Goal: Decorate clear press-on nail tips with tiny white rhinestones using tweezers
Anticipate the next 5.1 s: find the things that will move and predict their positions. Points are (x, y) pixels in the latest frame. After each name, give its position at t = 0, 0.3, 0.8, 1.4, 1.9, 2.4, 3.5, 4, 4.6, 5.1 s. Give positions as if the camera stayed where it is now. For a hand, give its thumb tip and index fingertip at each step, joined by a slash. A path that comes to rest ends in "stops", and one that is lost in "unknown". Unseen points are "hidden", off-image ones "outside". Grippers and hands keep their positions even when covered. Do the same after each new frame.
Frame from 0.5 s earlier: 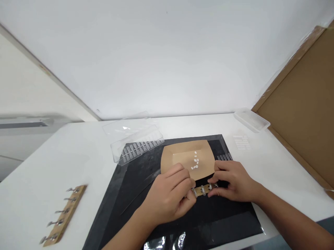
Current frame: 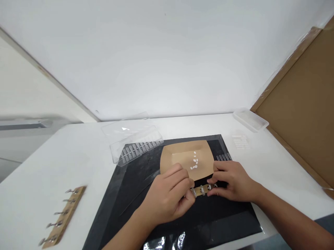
brown paper tray: (187, 159) (187, 159) (187, 159) (187, 159) (187, 159) (187, 159) (189, 154) (182, 143) (189, 152) (190, 156)
clear press-on nail tip: hidden hidden hidden hidden hidden hidden hidden (211, 164) (211, 164) (222, 153)
left hand: (188, 184)/(195, 190) (188, 184)/(194, 191) (187, 184)/(195, 190) (187, 184)/(194, 190) (187, 183)/(195, 191) (186, 181)/(192, 187) (178, 170)/(176, 173) (171, 159)/(174, 159) (180, 167)/(181, 170) (188, 177)/(185, 179)
right hand: (208, 196)/(212, 185) (208, 198)/(211, 182) (211, 197)/(213, 191) (211, 194)/(217, 193) (211, 191)/(218, 194) (210, 195)/(216, 194) (222, 154)/(225, 158) (217, 160)/(217, 160) (213, 164)/(214, 165) (224, 153)/(225, 155)

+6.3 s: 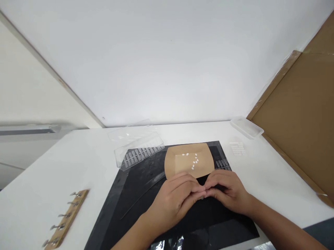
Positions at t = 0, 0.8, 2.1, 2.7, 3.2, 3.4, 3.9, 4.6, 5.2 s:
black curved nail file: (141, 195) hidden (176, 157) (178, 167) (178, 171) (180, 168) (183, 167) (183, 164) (183, 164)
clear press-on nail tip: (204, 190) (213, 167) (208, 161) (200, 150) (197, 151) (198, 151) (194, 151) stops
left hand: (202, 192)/(205, 192) (178, 168)/(179, 164) (182, 156)/(183, 156) (186, 163)/(188, 170) (188, 165)/(189, 173) (188, 164)/(192, 171) (187, 163)/(191, 170) (186, 164)/(187, 172) (186, 165)/(186, 173)
right hand: (204, 194)/(204, 193) (214, 168)/(216, 172) (210, 162)/(211, 164) (200, 152)/(202, 154) (198, 153)/(199, 156) (199, 153)/(200, 157) (195, 154)/(197, 159) stops

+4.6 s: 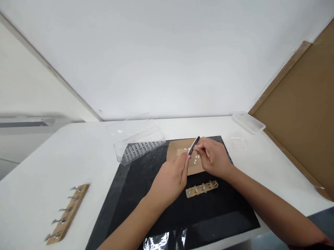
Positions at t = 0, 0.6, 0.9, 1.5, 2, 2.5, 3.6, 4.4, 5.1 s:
clear press-on nail tip: (195, 147) (196, 145) (196, 144) (201, 145) (198, 145) (194, 146) (192, 152) (190, 154) (192, 147)
left hand: (189, 159)/(190, 167) (188, 160)/(189, 168) (187, 159)/(188, 166) (184, 155)/(181, 154) (190, 160)/(192, 155) (188, 158)/(187, 174) (188, 159)/(187, 174) (187, 160)/(189, 171) (188, 160)/(191, 168)

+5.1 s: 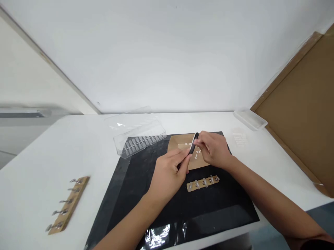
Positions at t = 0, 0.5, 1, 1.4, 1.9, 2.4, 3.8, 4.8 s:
clear press-on nail tip: (195, 142) (197, 139) (196, 141) (203, 141) (209, 140) (207, 144) (212, 139) (203, 144)
left hand: (191, 155)/(194, 162) (190, 154)/(195, 160) (189, 154)/(195, 158) (188, 153)/(192, 149) (188, 154)/(189, 148) (193, 158)/(195, 152) (189, 152)/(191, 147) (195, 155)/(200, 156)
right hand: (198, 140)/(204, 148) (199, 141)/(204, 147) (197, 142)/(203, 149) (205, 143)/(207, 147) (210, 142)/(212, 145) (207, 144)/(210, 147) (214, 141)/(215, 147) (205, 146)/(205, 148)

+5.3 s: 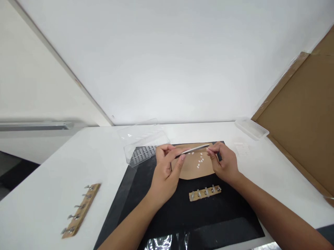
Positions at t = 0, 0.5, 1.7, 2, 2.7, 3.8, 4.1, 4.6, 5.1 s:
black curved nail file: (184, 153) (174, 155) (185, 166) (185, 168) (184, 171) (185, 170) (183, 171) (182, 172) (174, 166)
clear press-on nail tip: (207, 149) (207, 153) (201, 151) (200, 153) (199, 155) (204, 146) (200, 151) (199, 153) (212, 149)
left hand: (184, 155)/(188, 153) (184, 157)/(180, 158) (194, 162)/(196, 155) (193, 162)/(195, 157) (193, 163)/(196, 159) (192, 164)/(194, 159) (192, 164)/(193, 157) (191, 163)/(193, 156) (178, 160)/(183, 154)
right hand: (209, 151)/(210, 154) (208, 155)/(208, 156) (202, 152)/(204, 156) (202, 152)/(204, 158) (201, 152)/(204, 158) (203, 151)/(207, 158) (203, 152)/(206, 158) (202, 153)/(205, 160) (214, 151)/(218, 154)

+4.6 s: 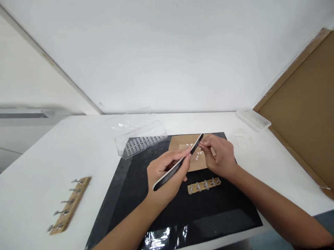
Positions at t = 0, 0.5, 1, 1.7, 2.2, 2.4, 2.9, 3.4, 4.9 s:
black curved nail file: (180, 164) (171, 158) (148, 180) (152, 181) stops
clear press-on nail tip: (199, 144) (215, 141) (219, 145) (204, 157) (201, 159) (203, 161) (203, 163) (202, 162) (215, 180)
left hand: (190, 155)/(192, 149) (176, 152)/(182, 146) (147, 180)/(158, 170) (184, 164)/(189, 163) (201, 163)/(203, 161) (202, 165)/(204, 163) (204, 164)/(205, 168) (203, 165)/(205, 170) (208, 181)/(211, 186)
right hand: (202, 145)/(206, 152) (217, 143)/(221, 146) (219, 148)/(223, 149) (205, 157)/(212, 161) (205, 161)/(212, 170) (205, 163)/(211, 171) (201, 166)/(208, 164) (201, 170)/(203, 162) (222, 191)/(217, 177)

